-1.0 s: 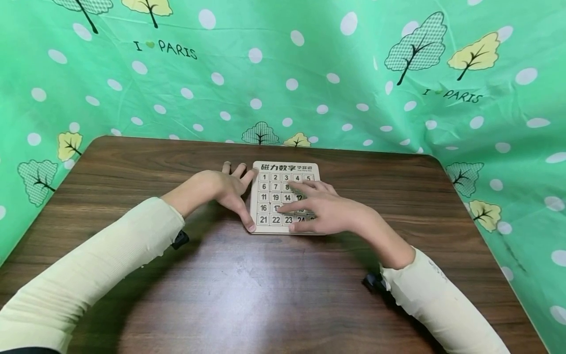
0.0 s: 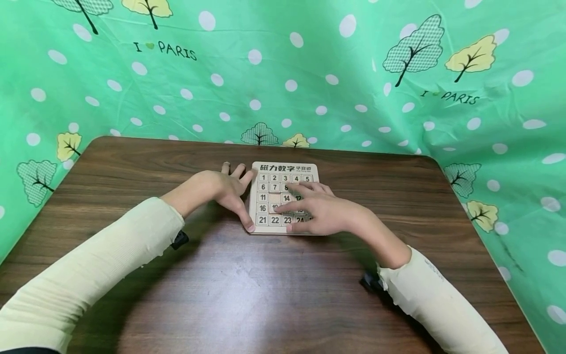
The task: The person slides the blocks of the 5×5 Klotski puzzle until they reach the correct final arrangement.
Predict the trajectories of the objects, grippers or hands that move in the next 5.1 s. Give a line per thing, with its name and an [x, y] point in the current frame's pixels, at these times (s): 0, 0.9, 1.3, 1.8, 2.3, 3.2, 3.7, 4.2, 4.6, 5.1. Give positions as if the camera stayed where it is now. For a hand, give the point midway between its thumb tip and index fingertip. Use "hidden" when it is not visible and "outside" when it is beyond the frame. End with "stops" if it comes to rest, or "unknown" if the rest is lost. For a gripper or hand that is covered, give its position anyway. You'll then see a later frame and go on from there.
wooden number tile 12: [298, 198] [298, 198] [298, 198] [287, 198] stops
wooden number tile 13: hidden hidden hidden hidden [310, 198] [298, 198] stops
wooden number tile 14: [287, 198] [276, 198] stops
wooden number tile 17: [287, 209] [287, 209] [287, 209] [287, 209] [287, 209] [287, 209] [287, 209] [287, 209] [287, 209] [299, 209]
wooden number tile 18: [297, 209] [297, 209] [297, 209] [297, 209] [297, 209] [297, 209] [299, 208] [310, 209] [312, 210] hidden
right hand: [290, 221] [291, 212] [307, 210] [303, 211] [325, 209] [323, 217] [314, 215] [325, 216] [303, 219] [314, 217]

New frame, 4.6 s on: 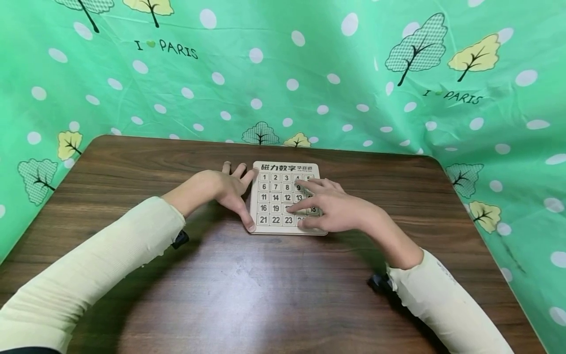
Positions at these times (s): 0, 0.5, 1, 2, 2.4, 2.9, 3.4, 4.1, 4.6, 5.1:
wooden number tile 12: [287, 198] [287, 198] [287, 198] [287, 198] [287, 198] [276, 197] stops
wooden number tile 17: [288, 208] [300, 209] hidden hidden [300, 209] [300, 209] [300, 209] [301, 209] [300, 199] [300, 198]
wooden number tile 19: [276, 208] [276, 208] [279, 208] [286, 208] [288, 209] [288, 209] [288, 209] [288, 209] [288, 209] [300, 209]
right hand: [305, 219] [315, 217] [297, 220] [292, 221] [303, 209] [294, 210] [313, 208] [315, 217] [311, 211] [317, 214]

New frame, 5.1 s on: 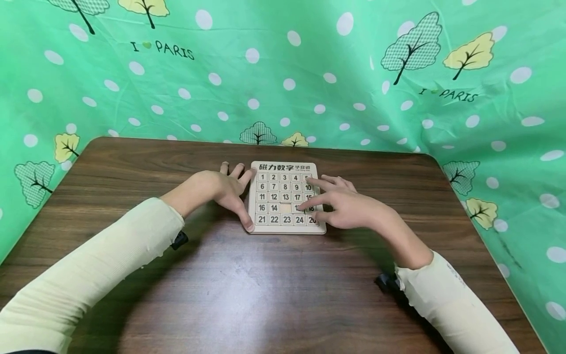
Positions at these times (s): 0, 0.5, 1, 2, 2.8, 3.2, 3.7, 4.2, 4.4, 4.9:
wooden number tile 12: [274, 197] [274, 197] [274, 197] [274, 197] [274, 197] [272, 197] [263, 196] stops
wooden number tile 13: [286, 198] [286, 198] [286, 198] [286, 198] [286, 198] [286, 198] [287, 197] [288, 197] [286, 196] [274, 196]
wooden number tile 14: [274, 207] [275, 208] [286, 208] stops
wooden number tile 16: [262, 207] [262, 207] [262, 207] [274, 208] stops
right hand: [315, 213] [295, 217] [306, 216] [288, 215] [284, 212] [286, 210] [284, 205] [301, 204] [299, 206] [292, 205]

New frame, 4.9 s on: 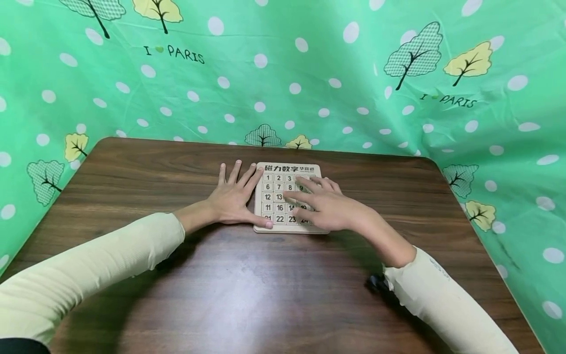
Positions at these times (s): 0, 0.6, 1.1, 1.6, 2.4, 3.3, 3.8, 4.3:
wooden number tile 14: [291, 207] [291, 208] [291, 205] [290, 197] [290, 197] [290, 198] [302, 198] hidden
wooden number tile 19: hidden hidden hidden [302, 207] [291, 207] stops
right hand: [297, 205] [306, 215] [305, 212] [314, 208] [309, 216] [308, 209] [318, 206] [301, 204]

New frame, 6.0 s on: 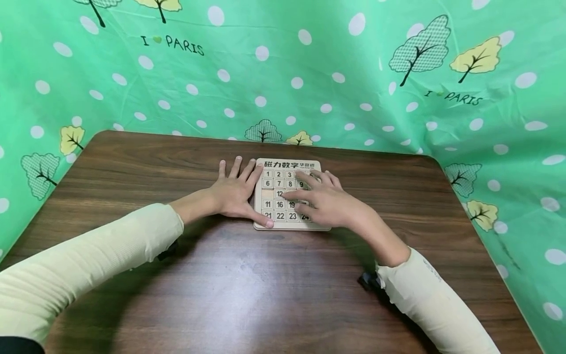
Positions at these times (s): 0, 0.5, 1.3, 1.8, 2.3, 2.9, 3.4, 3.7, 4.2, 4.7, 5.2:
wooden number tile 16: [279, 205] [279, 205] [279, 205] [279, 205] [279, 205] [268, 205] stops
wooden number tile 17: [303, 204] [303, 204] [303, 204] [303, 204] [303, 204] [303, 204] [303, 204] [303, 204] [303, 204] [292, 206] [291, 205]
wooden number tile 19: [292, 205] [292, 205] [292, 205] [292, 205] [292, 205] [292, 205] [292, 206] [284, 206] stops
right hand: [295, 203] [284, 205] [307, 205] [328, 207] [314, 217] [286, 215] [304, 214] [297, 215] [306, 213] [307, 215] [314, 213]

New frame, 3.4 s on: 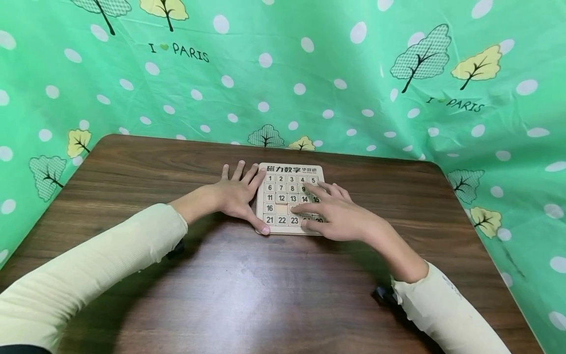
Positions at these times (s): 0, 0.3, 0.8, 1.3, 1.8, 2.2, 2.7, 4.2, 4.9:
wooden number tile 17: [305, 210] [305, 210] [305, 210] [294, 209] stops
wooden number tile 18: hidden hidden hidden hidden hidden [317, 210] [305, 209] stops
wooden number tile 19: [294, 209] [286, 209] stops
right hand: [305, 218] [299, 219] [308, 217] [309, 220] [316, 217] [329, 215] [320, 217] [330, 224] [315, 227]

